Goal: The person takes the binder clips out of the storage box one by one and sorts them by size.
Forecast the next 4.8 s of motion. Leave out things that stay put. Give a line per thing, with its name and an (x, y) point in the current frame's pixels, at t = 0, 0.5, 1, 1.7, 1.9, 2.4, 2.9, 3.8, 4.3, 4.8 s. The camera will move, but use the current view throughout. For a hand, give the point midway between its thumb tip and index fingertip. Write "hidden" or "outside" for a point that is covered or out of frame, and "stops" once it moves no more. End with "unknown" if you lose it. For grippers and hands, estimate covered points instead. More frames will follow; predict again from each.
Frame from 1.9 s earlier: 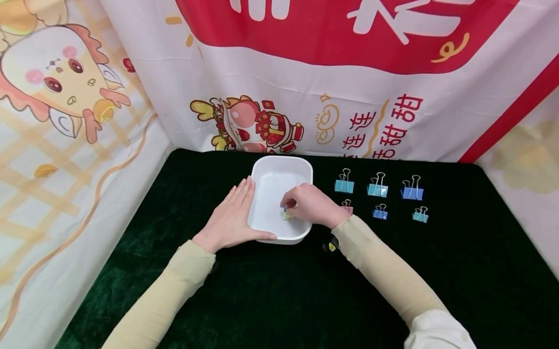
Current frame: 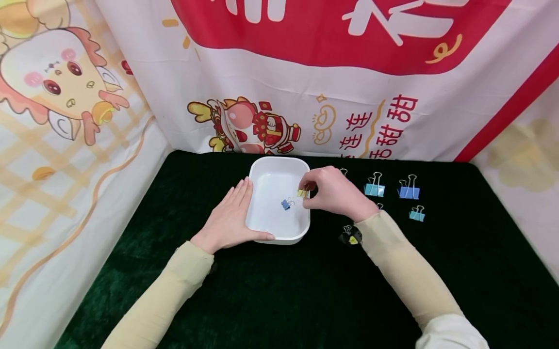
small yellow binder clip: (301, 193) (339, 190) (371, 200) (385, 231) (384, 234) stops
right hand: (297, 197) (334, 193) (366, 204) (379, 233) (380, 236) (379, 237) (379, 235) (361, 209) (332, 211) (312, 210)

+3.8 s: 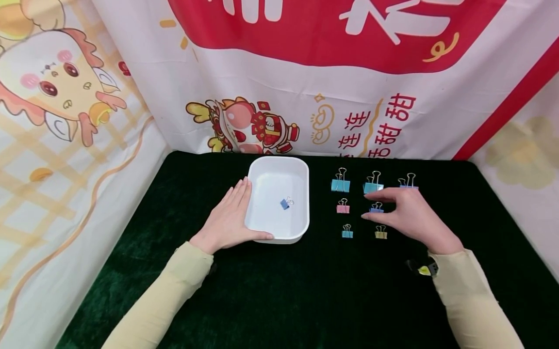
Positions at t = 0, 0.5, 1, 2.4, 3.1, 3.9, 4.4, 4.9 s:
small blue binder clip: (285, 205) (285, 205) (285, 205) (285, 205) (268, 210) (262, 213) stops
right hand: (359, 207) (331, 210) (310, 209) (272, 202) (265, 209) (259, 215) (261, 218) (262, 219)

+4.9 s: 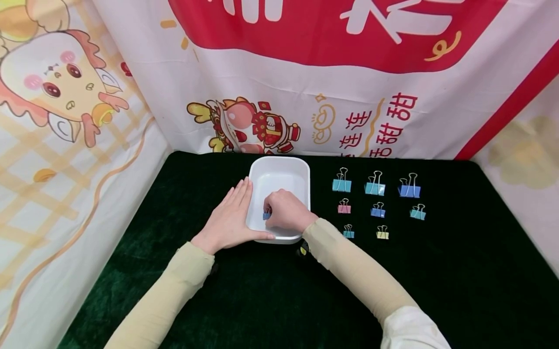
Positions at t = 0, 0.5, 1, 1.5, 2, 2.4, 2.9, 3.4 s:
small blue binder clip: (266, 215) (269, 208) (277, 199) (297, 196) (339, 196) (378, 203) (413, 218) (423, 236)
right hand: (263, 219) (262, 211) (272, 201) (293, 198) (332, 199) (373, 204) (408, 219) (419, 236)

